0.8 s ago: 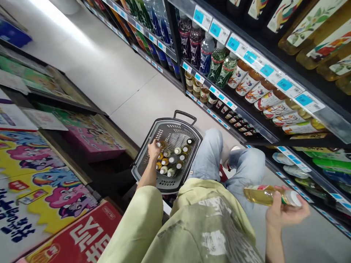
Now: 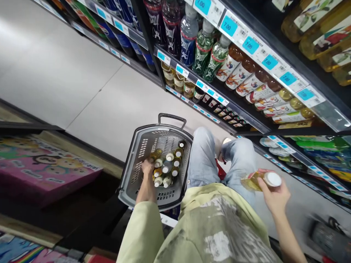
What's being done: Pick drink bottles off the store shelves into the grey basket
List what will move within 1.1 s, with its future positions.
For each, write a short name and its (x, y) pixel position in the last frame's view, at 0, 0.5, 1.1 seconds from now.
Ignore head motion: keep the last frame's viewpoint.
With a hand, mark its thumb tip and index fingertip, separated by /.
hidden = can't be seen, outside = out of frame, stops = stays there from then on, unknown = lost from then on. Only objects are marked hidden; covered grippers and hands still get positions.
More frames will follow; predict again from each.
yellow tea bottle with green neck band: (260, 180) (249, 183) (225, 187)
left hand: (155, 159)/(152, 161) (229, 180)/(228, 167) (228, 182)/(223, 183)
right hand: (257, 177)/(263, 173) (242, 183)/(245, 175) (244, 186)/(244, 182)

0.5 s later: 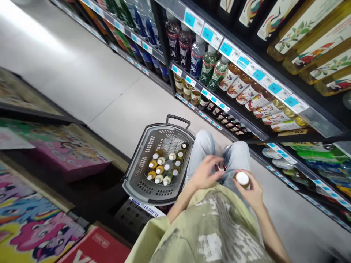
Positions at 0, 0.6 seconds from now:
yellow tea bottle with green neck band: (242, 180) (218, 180)
left hand: (222, 173)/(222, 163) (221, 176)/(216, 176)
right hand: (235, 180)/(238, 172) (239, 187)/(239, 182)

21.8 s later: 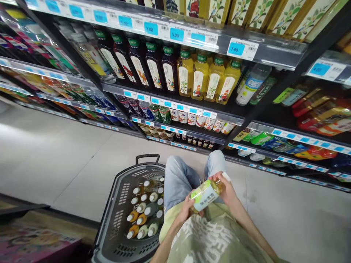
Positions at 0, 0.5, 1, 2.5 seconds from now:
drink bottle with light green and white label: (207, 193) (199, 193) (201, 193) (153, 191)
left hand: (194, 198)/(203, 194) (184, 189)/(189, 189) (191, 190)/(195, 198) (144, 197)/(138, 198)
right hand: (217, 175)/(218, 179) (207, 176)/(210, 183) (202, 181)/(206, 184) (220, 177)/(218, 177)

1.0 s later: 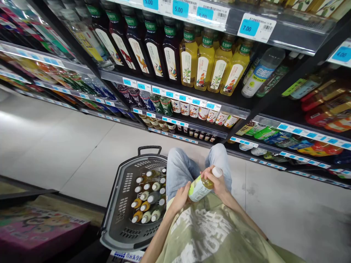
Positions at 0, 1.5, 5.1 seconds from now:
drink bottle with light green and white label: (203, 185) (155, 181) hidden
left hand: (193, 181)/(196, 189) (147, 186)/(141, 187) (148, 171)/(142, 171)
right hand: (204, 173)/(207, 177) (221, 170)/(219, 170) (223, 168)/(221, 171)

